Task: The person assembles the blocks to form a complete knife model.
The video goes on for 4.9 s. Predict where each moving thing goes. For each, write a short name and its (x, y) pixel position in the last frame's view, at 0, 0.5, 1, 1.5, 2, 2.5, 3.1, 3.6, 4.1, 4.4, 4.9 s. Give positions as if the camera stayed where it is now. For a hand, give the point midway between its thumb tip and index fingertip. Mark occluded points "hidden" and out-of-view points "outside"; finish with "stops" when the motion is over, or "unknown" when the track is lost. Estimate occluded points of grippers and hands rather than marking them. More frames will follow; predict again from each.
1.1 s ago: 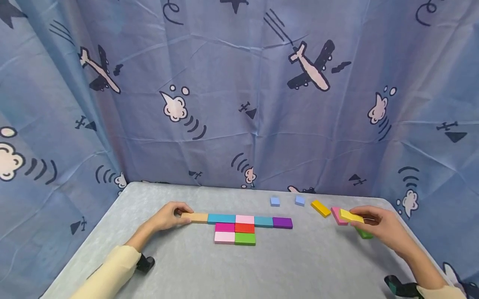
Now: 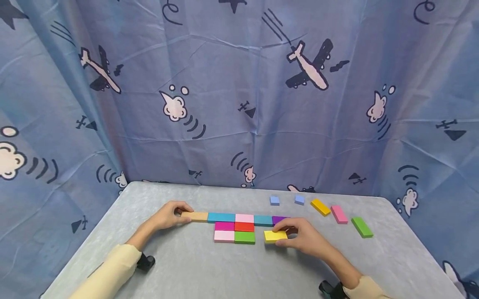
yellow rectangular block: (275, 237) (250, 240) (235, 245) (224, 245) stops
right hand: (282, 236) (256, 241) (241, 245) (231, 245) (231, 246) (235, 247) (237, 245) (238, 244) (278, 231) (311, 228) (352, 229)

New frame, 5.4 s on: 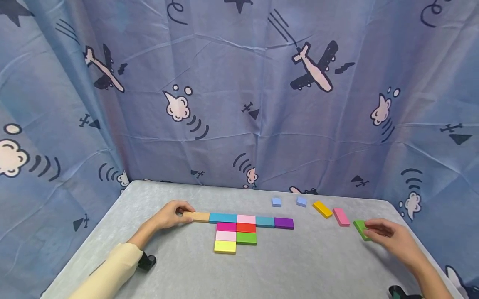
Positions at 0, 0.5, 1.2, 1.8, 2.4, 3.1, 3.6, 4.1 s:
green rectangular block: (362, 229) (362, 229) (364, 228) (362, 230) (348, 234) (319, 241) (300, 238) (280, 238)
right hand: (369, 226) (373, 221) (369, 228) (367, 230) (353, 232) (323, 240) (306, 237) (286, 238)

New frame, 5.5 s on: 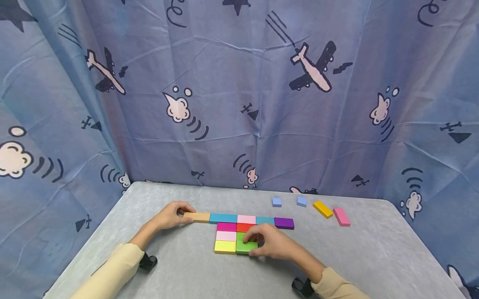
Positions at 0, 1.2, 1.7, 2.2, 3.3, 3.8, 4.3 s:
left hand: (203, 217) (203, 216) (203, 216) (204, 216) (203, 216) (218, 219) (231, 228)
right hand: (253, 249) (264, 249) (265, 248) (287, 235) (348, 213) stops

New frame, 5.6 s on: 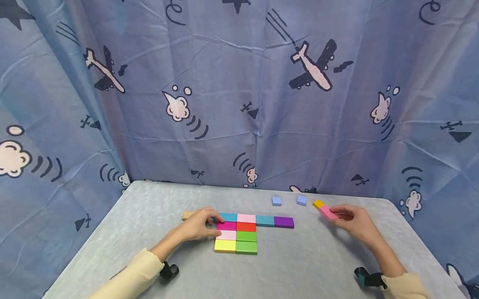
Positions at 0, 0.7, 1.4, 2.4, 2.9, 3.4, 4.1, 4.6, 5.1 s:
pink rectangular block: (329, 214) (300, 225) (274, 229) (266, 229) stops
right hand: (337, 216) (309, 225) (283, 230) (276, 229) (281, 229) (280, 230) (303, 218) (328, 205) (328, 208)

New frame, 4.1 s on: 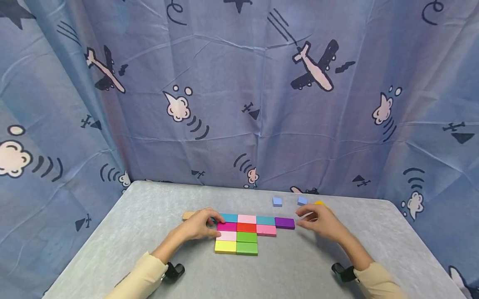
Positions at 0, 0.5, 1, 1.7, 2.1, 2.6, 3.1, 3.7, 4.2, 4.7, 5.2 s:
orange-yellow rectangular block: (320, 203) (320, 203) (323, 208) (323, 209) (321, 212) (312, 218) (299, 226) (277, 239) (269, 241) stops
right hand: (304, 219) (329, 206) (329, 209) (331, 211) (329, 213) (321, 218) (307, 226) (285, 239) (278, 242) (280, 242) (283, 243)

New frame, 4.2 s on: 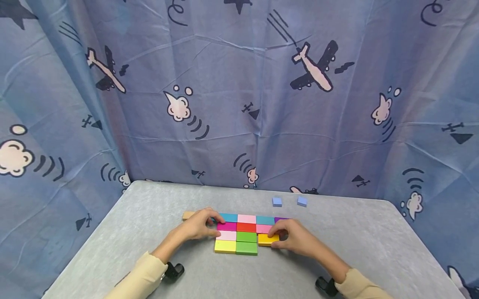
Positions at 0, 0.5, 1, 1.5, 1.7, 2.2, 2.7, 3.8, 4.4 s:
right hand: (277, 241) (280, 242) (282, 243) (282, 241) (282, 241) (284, 234) (292, 213) (285, 201) (289, 203)

